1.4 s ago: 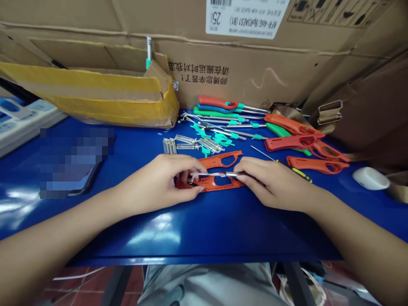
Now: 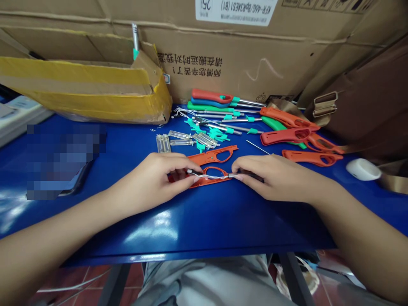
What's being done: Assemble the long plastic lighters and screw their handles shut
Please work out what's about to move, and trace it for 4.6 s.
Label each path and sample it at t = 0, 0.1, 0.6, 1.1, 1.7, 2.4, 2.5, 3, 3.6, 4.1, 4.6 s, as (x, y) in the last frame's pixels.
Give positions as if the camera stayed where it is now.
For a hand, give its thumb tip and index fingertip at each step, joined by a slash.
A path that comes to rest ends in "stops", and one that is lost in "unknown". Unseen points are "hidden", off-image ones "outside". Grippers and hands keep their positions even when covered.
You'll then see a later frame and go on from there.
metal lighter tube with wires and igniter: (228, 176) (228, 176) (229, 175) (230, 175) (229, 175) (227, 176) (227, 177) (225, 177) (221, 177) stops
right hand: (239, 177)/(238, 180) (239, 177)/(238, 179) (240, 175)/(241, 177) (239, 175)/(240, 178) (234, 175)/(237, 178) (233, 175)/(231, 177) (231, 174)/(230, 176) (228, 173)/(233, 177) (222, 183)/(215, 178) (223, 181)/(218, 180) (223, 181)/(221, 181)

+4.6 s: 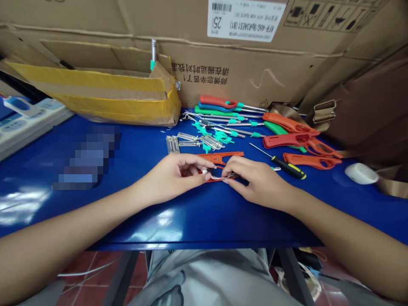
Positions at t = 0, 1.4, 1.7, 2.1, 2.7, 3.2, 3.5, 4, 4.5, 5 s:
left hand: (211, 177)/(216, 170) (211, 175)/(218, 169) (211, 175)/(216, 169) (212, 175)/(216, 169) (211, 174)/(215, 171) (205, 170)/(212, 167) (204, 171)/(211, 167) (205, 173)/(210, 169) (207, 175)/(210, 171) (208, 175)/(211, 171)
right hand: (228, 180)/(225, 180) (226, 186)/(221, 180) (226, 184)/(222, 179) (227, 186)/(224, 182) (228, 177)/(223, 178) (236, 181)/(234, 183) (241, 187)/(242, 187) (242, 175)/(239, 176) (239, 176)/(232, 177) (233, 179)/(225, 175)

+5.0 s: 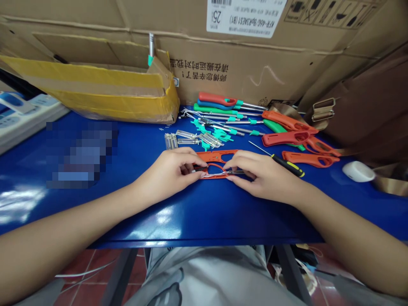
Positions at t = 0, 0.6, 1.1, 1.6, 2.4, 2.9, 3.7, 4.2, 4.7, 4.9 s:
right hand: (232, 176)/(224, 173) (237, 174)/(232, 179) (233, 175)/(225, 174) (229, 182)/(223, 179) stops

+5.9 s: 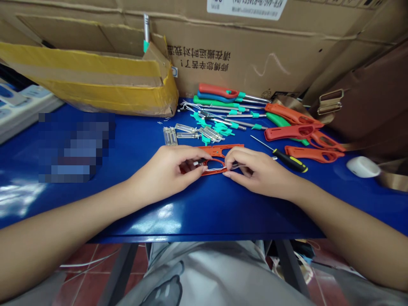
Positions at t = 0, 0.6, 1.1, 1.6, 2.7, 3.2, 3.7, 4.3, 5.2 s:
orange lighter handle half (inner side): (207, 170) (206, 171) (205, 172) (203, 173) (206, 174) (207, 174) (208, 171) (206, 171) (200, 181)
metal lighter tube with wires and igniter: (226, 168) (224, 169) (223, 169) (224, 170) (224, 171) (224, 172) (221, 169) (227, 173) (226, 177)
left hand: (207, 169)/(213, 162) (205, 169)/(211, 166) (205, 168)/(211, 164) (204, 165)/(210, 166) (207, 181)/(210, 175) (204, 194)/(210, 174) (203, 184)/(212, 167) (211, 172)/(217, 169) (201, 177)/(203, 173)

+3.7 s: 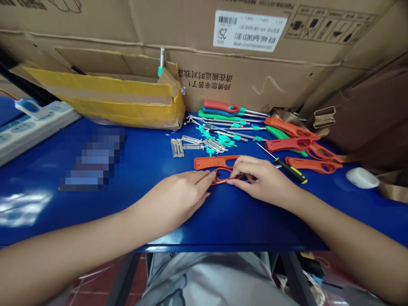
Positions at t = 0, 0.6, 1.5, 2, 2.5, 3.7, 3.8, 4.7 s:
orange lighter handle half (inner side): (214, 180) (211, 181) (206, 191) (208, 189) (211, 182) stops
metal lighter tube with wires and igniter: (228, 179) (233, 183) (232, 187) (232, 188) (246, 186) (246, 186) (246, 186) (235, 182)
teal plastic trigger: (273, 166) (273, 166) (273, 166) (273, 166) hidden (229, 152) (226, 162) (227, 177)
left hand: (209, 194)/(217, 177) (216, 182)/(222, 179) (207, 186)/(208, 182) (211, 183)/(211, 183) (206, 191)/(215, 177) (216, 180)/(222, 162) (220, 181)/(224, 166) (217, 188)/(223, 173)
right hand: (230, 180)/(233, 183) (229, 183)/(232, 185) (229, 189)/(232, 190) (228, 188)/(232, 189) (236, 170)/(232, 165) (235, 158)/(235, 160) (228, 170)/(228, 171) (235, 184)/(238, 184)

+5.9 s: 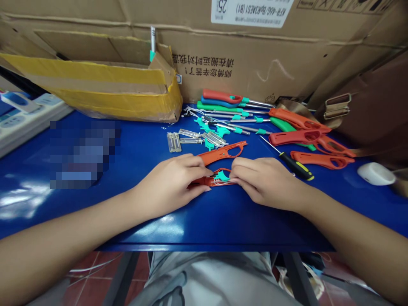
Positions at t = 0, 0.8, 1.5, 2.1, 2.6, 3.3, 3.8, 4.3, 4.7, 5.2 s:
metal lighter tube with wires and igniter: (229, 182) (229, 182) (227, 184) (229, 183) (229, 183) (229, 173) (230, 173) (229, 175) (232, 176) (234, 177)
teal plastic trigger: (222, 177) (221, 178) (220, 180) (221, 179) (220, 179) (216, 170) (213, 169) (213, 169) (213, 170) (216, 172)
left hand: (207, 185)/(214, 179) (208, 187)/(214, 181) (206, 190)/(214, 180) (209, 189)/(218, 180) (209, 189)/(215, 180) (205, 180)/(215, 169) (204, 180)/(223, 173) (204, 178)/(222, 174) (202, 179)/(220, 173) (202, 184)/(222, 177)
right hand: (234, 178)/(235, 183) (239, 179)/(234, 185) (233, 182)/(233, 186) (234, 181)/(231, 186) (228, 180)/(227, 184) (236, 174)/(229, 174) (235, 176)/(233, 175) (237, 178)/(235, 179) (237, 178)/(239, 180) (239, 174)/(233, 172)

